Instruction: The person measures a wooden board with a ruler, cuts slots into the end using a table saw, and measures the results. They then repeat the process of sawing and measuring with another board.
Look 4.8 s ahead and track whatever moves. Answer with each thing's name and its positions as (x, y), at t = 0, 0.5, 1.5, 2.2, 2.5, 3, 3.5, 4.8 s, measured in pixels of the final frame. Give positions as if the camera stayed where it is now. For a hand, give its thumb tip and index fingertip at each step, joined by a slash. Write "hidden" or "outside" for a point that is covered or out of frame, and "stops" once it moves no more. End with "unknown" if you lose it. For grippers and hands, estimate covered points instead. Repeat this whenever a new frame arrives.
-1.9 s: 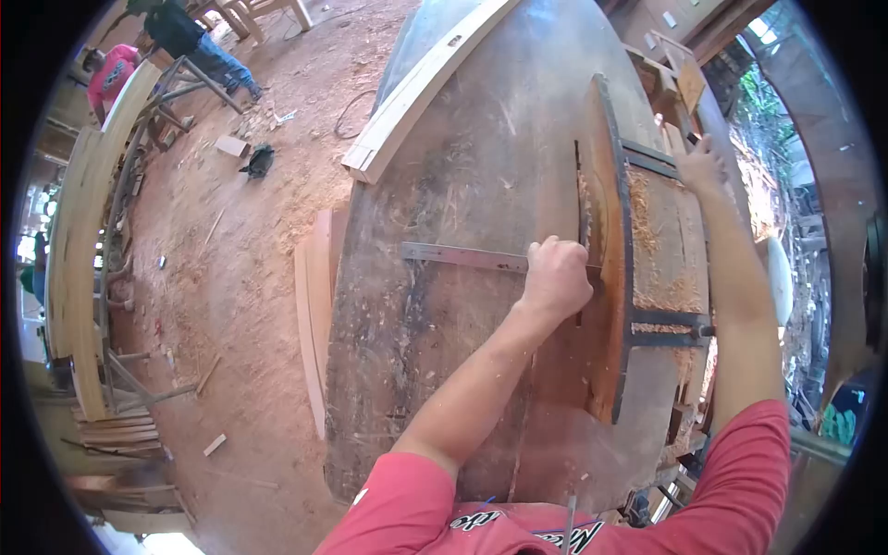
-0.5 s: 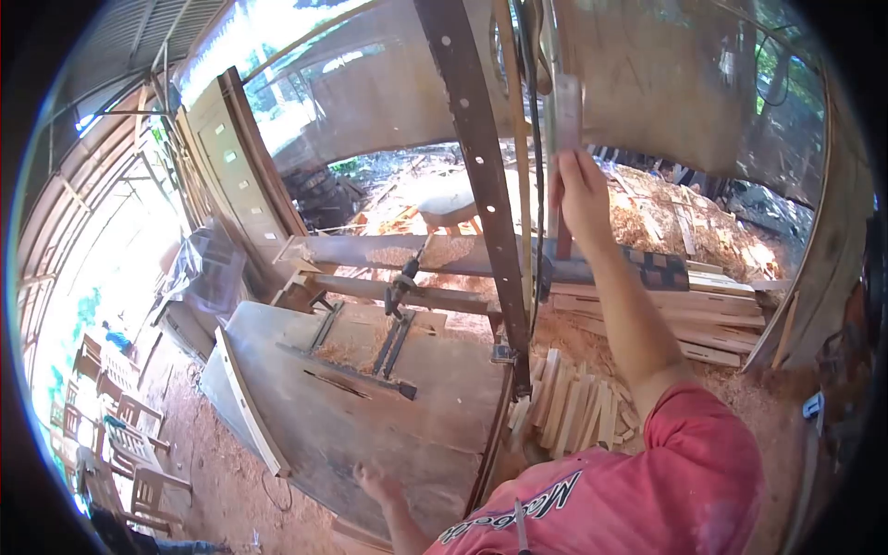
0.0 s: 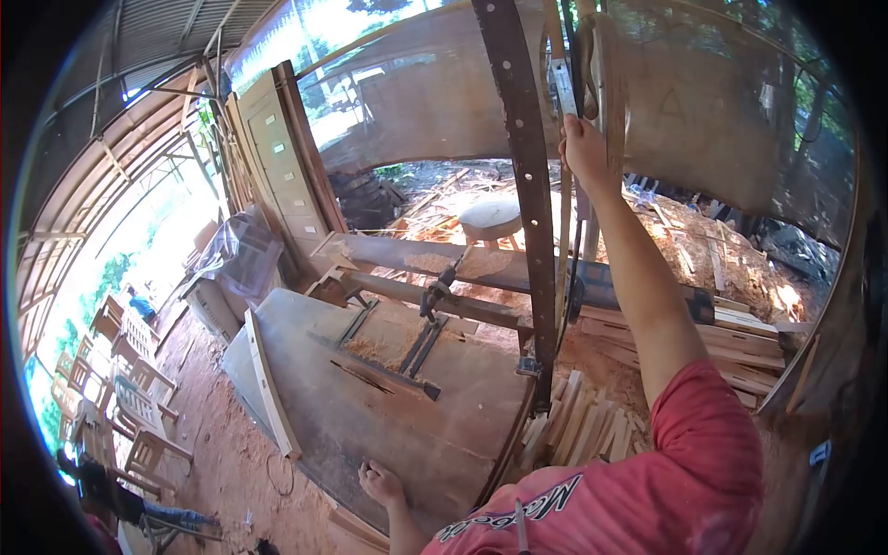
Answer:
left hand: (370, 463)/(369, 466) (288, 462)/(279, 462) (318, 442)/(309, 447) outside outside outside outside (399, 504)/(406, 514)
right hand: (568, 118)/(563, 136) (671, 452)/(671, 453) (738, 491)/(741, 491) (694, 438)/(694, 439) (689, 432)/(687, 436) (673, 439)/(668, 438) (694, 447)/(696, 453) (571, 364)/(570, 363)

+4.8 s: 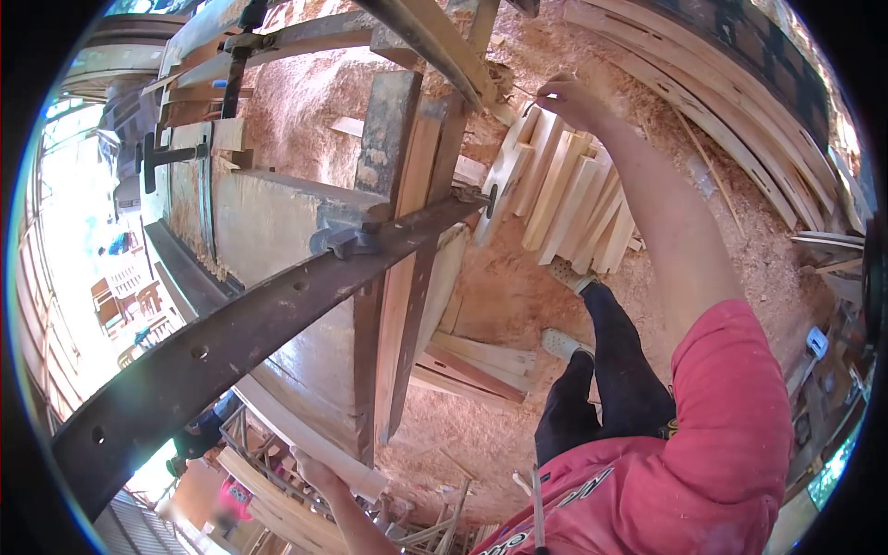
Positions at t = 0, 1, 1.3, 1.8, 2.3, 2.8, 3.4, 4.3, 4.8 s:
left hand: (294, 446)/(311, 439) (295, 446)/(309, 440) (295, 446)/(311, 438) (312, 441)/(318, 439) (372, 477)/(375, 471) (388, 496)/(385, 483) (383, 488)/(381, 476) (374, 475)/(377, 462) (373, 474)/(376, 459)
right hand: (539, 102)/(538, 97) (546, 70)/(543, 80) (560, 135)/(558, 140) (581, 302)/(585, 304) unknown

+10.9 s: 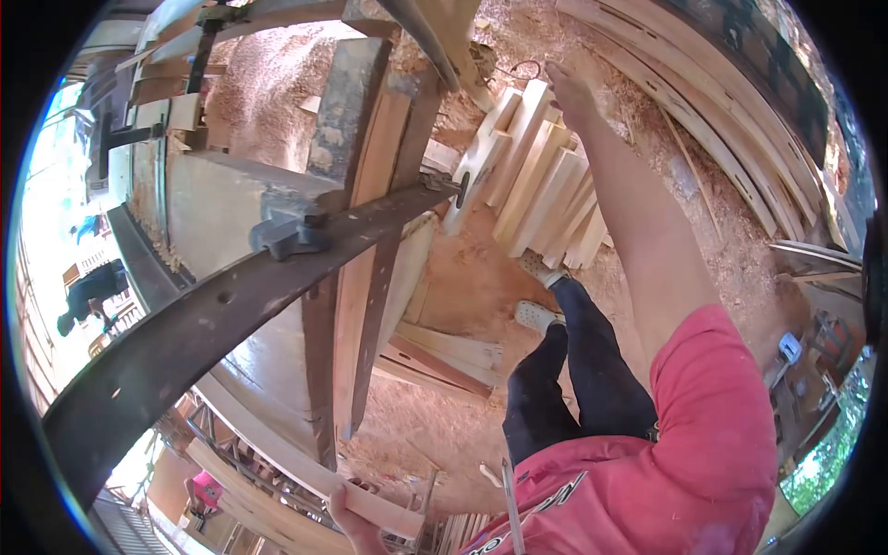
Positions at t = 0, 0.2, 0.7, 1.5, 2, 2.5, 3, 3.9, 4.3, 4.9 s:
long pale wooden board with mortise slots: (264, 444) (267, 442) (275, 454) (277, 456) (276, 454) (268, 446) (238, 434) (300, 536) (331, 551) hidden
thin red electrical wire: (524, 68) (523, 68) (515, 52) (514, 67) (506, 71) (510, 70) hidden hidden hidden hidden
left hand: (335, 487)/(349, 482) (334, 489)/(347, 483) (335, 491)/(348, 485) (336, 494)/(347, 487) (337, 493)/(349, 487) (336, 490)/(346, 484) (339, 478)/(341, 467) (405, 524)/(425, 488) (310, 498)/(331, 456) unknown
right hand: (549, 66)/(544, 64) (538, 69)/(529, 74) (532, 48)/(522, 60) (522, 52)/(514, 55) (522, 60)/(512, 63) (541, 100)/(540, 106) (565, 348)/(568, 343) (474, 551)/(469, 528) outside/(650, 536) outside/(328, 519)

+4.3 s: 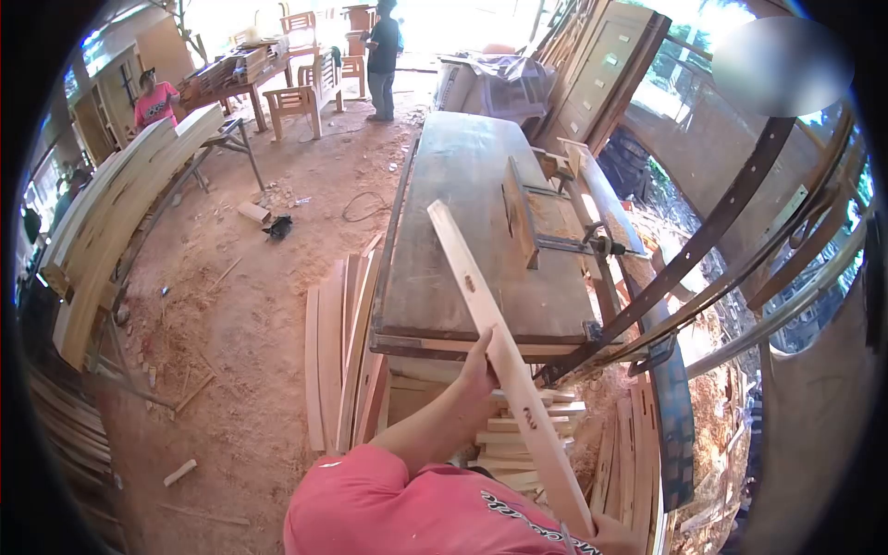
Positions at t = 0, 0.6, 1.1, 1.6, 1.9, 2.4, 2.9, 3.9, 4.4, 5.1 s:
long pale wooden board with mortise slots: (499, 347) (592, 185) (574, 140) (572, 140) (576, 121) (573, 132) (571, 142) (576, 147) (561, 156) (552, 153)
left hand: (489, 332)/(508, 347) (608, 210)/(592, 197) (584, 174)/(572, 159) (525, 246)/(510, 256) (533, 231)/(523, 248) (537, 230)/(528, 241) (533, 236)/(529, 255) (535, 234)/(527, 259) (539, 219)/(531, 246) (533, 210)/(530, 235)
right hand: (573, 540)/(570, 518) (553, 372)/(551, 350) (573, 96)/(585, 89) (549, 127)/(558, 127) (551, 122)/(558, 120) (553, 128)/(560, 127) (547, 154)/(551, 154) (543, 166)/(553, 166) (544, 161)/(552, 161) (539, 152)/(546, 155)

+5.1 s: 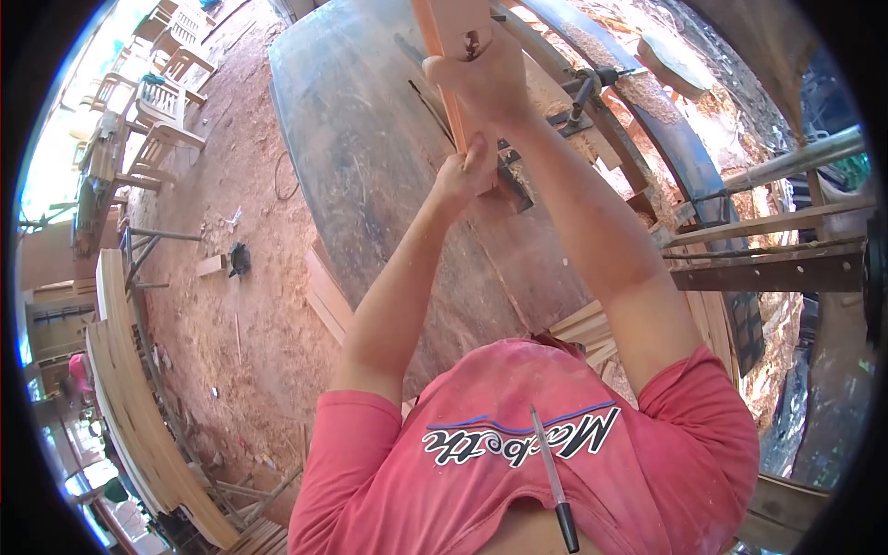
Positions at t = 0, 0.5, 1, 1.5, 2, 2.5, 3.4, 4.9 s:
long pale wooden board with mortise slots: (458, 31) (455, 33) (443, 28) (434, 67) (434, 70) (428, 71) (425, 65) (407, 21)
left hand: (480, 137)/(494, 165) (477, 131)/(490, 158) (467, 114)/(479, 147) (457, 104)/(474, 135) (456, 101)/(471, 135) (452, 97)/(467, 127) (449, 90)/(460, 122) (435, 73)/(448, 103)
right hand: (432, 64)/(450, 56) (436, 54)/(439, 29) (424, 43)/(430, 21) (414, 32)/(416, 4) (412, 29)/(416, 9) (407, 23)/(412, 10) (401, 20)/(411, 8) (388, 10)/outside

